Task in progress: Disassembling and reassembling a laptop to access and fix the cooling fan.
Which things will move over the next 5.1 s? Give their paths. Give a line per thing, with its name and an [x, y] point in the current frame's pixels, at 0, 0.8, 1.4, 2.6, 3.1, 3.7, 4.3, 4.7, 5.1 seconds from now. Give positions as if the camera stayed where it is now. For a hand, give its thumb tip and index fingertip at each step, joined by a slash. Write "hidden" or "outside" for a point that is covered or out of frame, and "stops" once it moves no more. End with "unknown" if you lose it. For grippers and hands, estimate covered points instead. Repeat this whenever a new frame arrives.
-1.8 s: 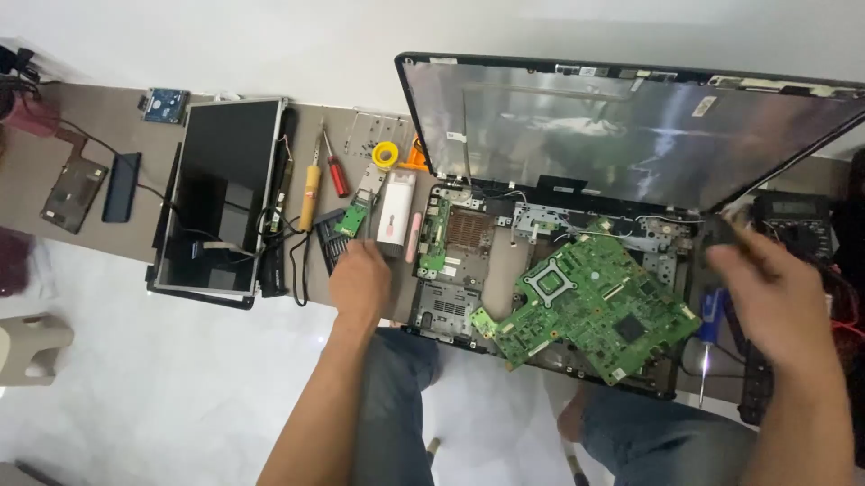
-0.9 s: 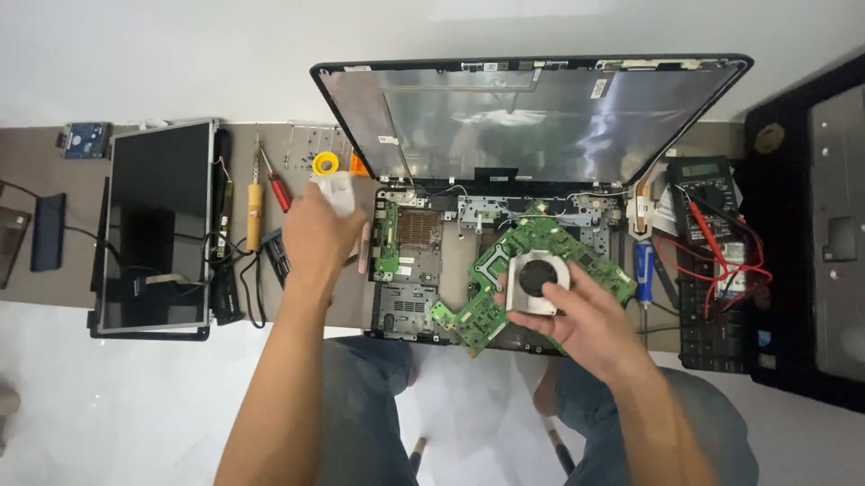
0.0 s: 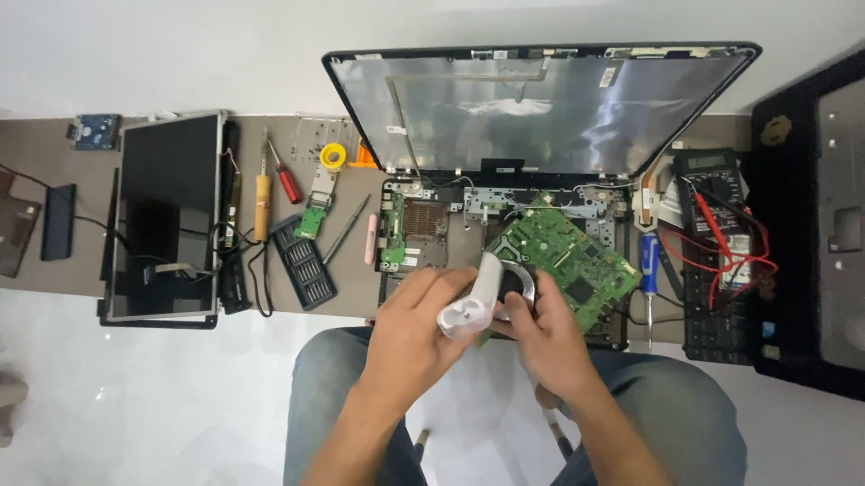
black and silver laptop cooling fan: [514, 288] [494, 287] [487, 283] [498, 281] [451, 275] [465, 280] [481, 256] [493, 235] [482, 236]
white cleaning brush with pink slider: [474, 298] [452, 296] [427, 285] [424, 272] [382, 247] [385, 256] [391, 257] [411, 272] [400, 276]
left hand: [485, 322]/[474, 274] [478, 302]/[454, 286] [447, 289]/[427, 270] [422, 261]/[414, 265] [360, 218]/[381, 231] [359, 227]/[383, 235] [376, 245]/[383, 252] [416, 277]/[397, 261] [412, 280]/[388, 265]
right hand: [510, 300]/[505, 280] [491, 296]/[482, 280] [491, 294]/[485, 283] [506, 274]/[495, 261] [450, 277]/[466, 262] [464, 283]/[469, 284] [482, 257]/[475, 246] [491, 236]/[493, 226] [487, 241]/[487, 232]

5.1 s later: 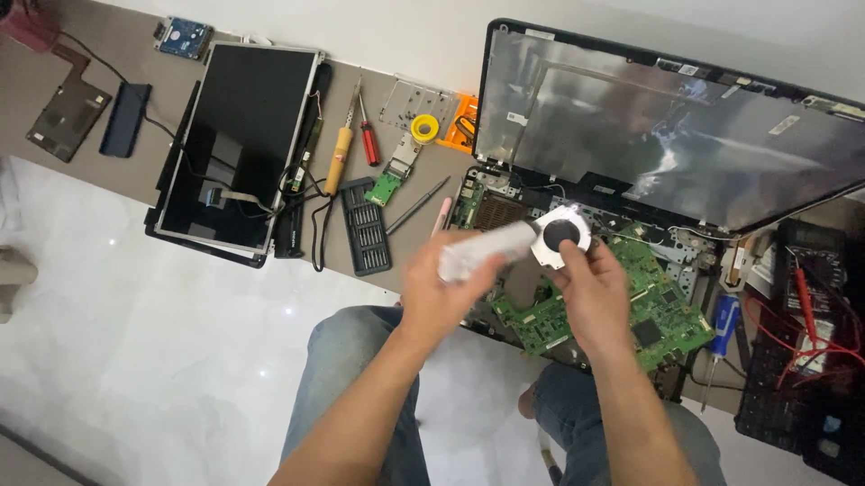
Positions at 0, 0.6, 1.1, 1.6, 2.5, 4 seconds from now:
black and silver laptop cooling fan: [560, 236] [558, 251] [542, 255] [516, 262] [537, 232] [506, 223]
white cleaning brush with pink slider: [488, 251] [511, 266] [400, 190] [415, 168] [425, 187] [425, 187]
left hand: [502, 259]/[479, 237] [527, 277]/[507, 254] [406, 185]/[377, 189] [404, 161]/[376, 170] [507, 233]/[509, 236] [470, 223]/[471, 216]
right hand: [567, 243]/[564, 234] [545, 269]/[541, 254] [554, 266]/[558, 251] [535, 260]/[538, 252] [552, 265]/[552, 251] [520, 237]/[524, 242]

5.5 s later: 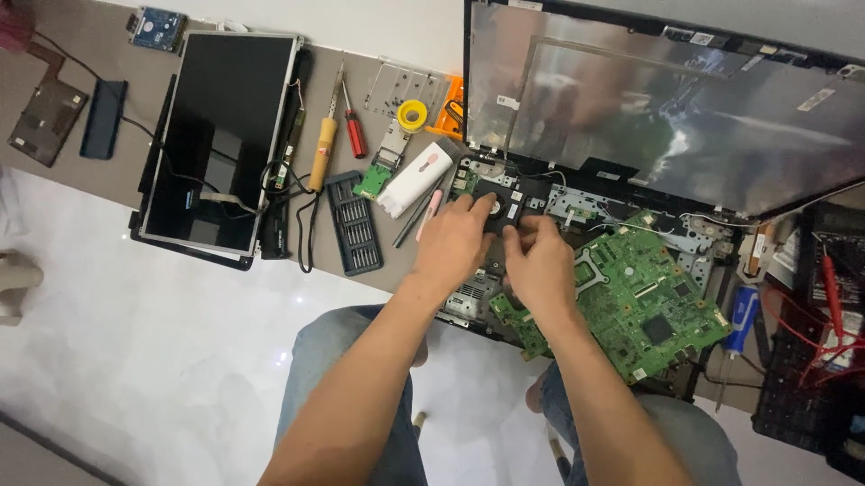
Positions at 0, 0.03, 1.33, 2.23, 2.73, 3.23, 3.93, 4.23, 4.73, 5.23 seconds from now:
left hand: [487, 238]/[489, 199] [486, 237]/[490, 199] [490, 243]/[493, 211] [480, 196]/[482, 195] [477, 212]/[473, 199] [474, 209]/[475, 192] [468, 213]/[479, 194] [472, 214]/[480, 192] [517, 250]/[517, 231] [616, 356]/[572, 267]
right hand: [513, 233]/[526, 231] [511, 233]/[525, 229] [518, 226]/[519, 237] [534, 220]/[530, 230] [516, 223]/[527, 220] [503, 234]/[524, 217] [524, 239]/[516, 217] [535, 239]/[533, 217] [593, 352]/[657, 248] [619, 368]/[654, 258]

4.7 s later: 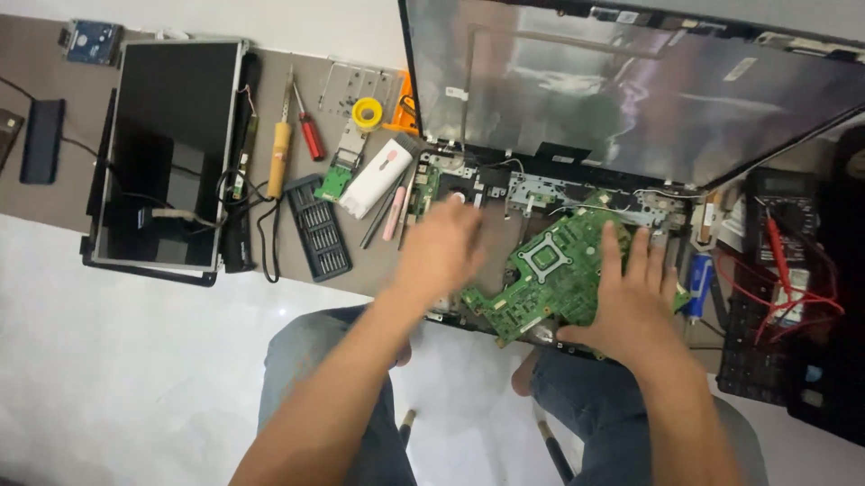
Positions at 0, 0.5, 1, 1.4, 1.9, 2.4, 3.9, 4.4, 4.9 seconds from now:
green laptop motherboard: [584, 278] [582, 281] [584, 279] [568, 279] [531, 279] [516, 275] stops
left hand: [478, 242]/[477, 222] [580, 339]/[531, 254] [553, 332]/[536, 256] [507, 323]/[518, 246] [459, 285]/[495, 227] [450, 273]/[486, 227] [490, 272]/[460, 230] [528, 329]/[490, 242] [521, 332]/[493, 245]
right hand: [562, 335]/[615, 227] [589, 349]/[613, 238] [580, 345]/[622, 250] [567, 299]/[630, 230] [583, 261]/[588, 261] [571, 257]/[578, 268] [575, 253]/[583, 259] [576, 253]/[582, 260] [577, 261]/[579, 269]

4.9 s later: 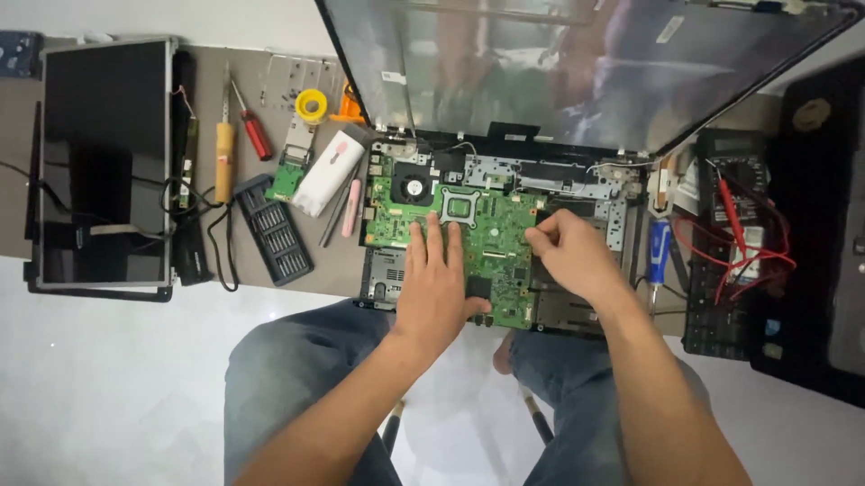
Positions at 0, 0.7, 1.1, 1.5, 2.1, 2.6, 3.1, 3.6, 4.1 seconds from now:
left hand: [489, 310]/[452, 224] [470, 315]/[452, 221] [463, 314]/[451, 222] [454, 309]/[452, 223] [454, 302]/[452, 221] [461, 302]/[456, 215] [463, 293]/[454, 214] [458, 302]/[451, 213] [458, 268]/[428, 211]
right hand: [538, 232]/[542, 240] [522, 253]/[547, 237] [515, 275]/[537, 252] [511, 298]/[539, 252] [512, 293]/[537, 253] [520, 293]/[541, 256] [530, 283]/[539, 256] [505, 271]/[537, 240] [489, 274]/[498, 228]

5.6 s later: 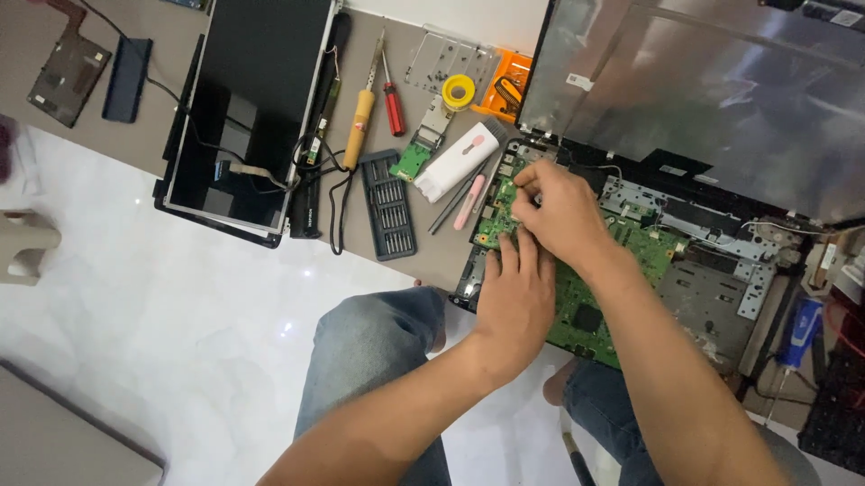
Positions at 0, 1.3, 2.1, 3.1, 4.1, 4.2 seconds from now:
left hand: [545, 298]/[538, 239] [532, 293]/[505, 220] [530, 294]/[503, 223] [525, 297]/[500, 225] [524, 304]/[498, 229] [524, 305]/[499, 228]
right hand: [522, 193]/[524, 186] [508, 202]/[514, 193] [510, 192]/[513, 194] [508, 200]/[512, 197] [503, 189]/[501, 189] [504, 191]/[502, 192]

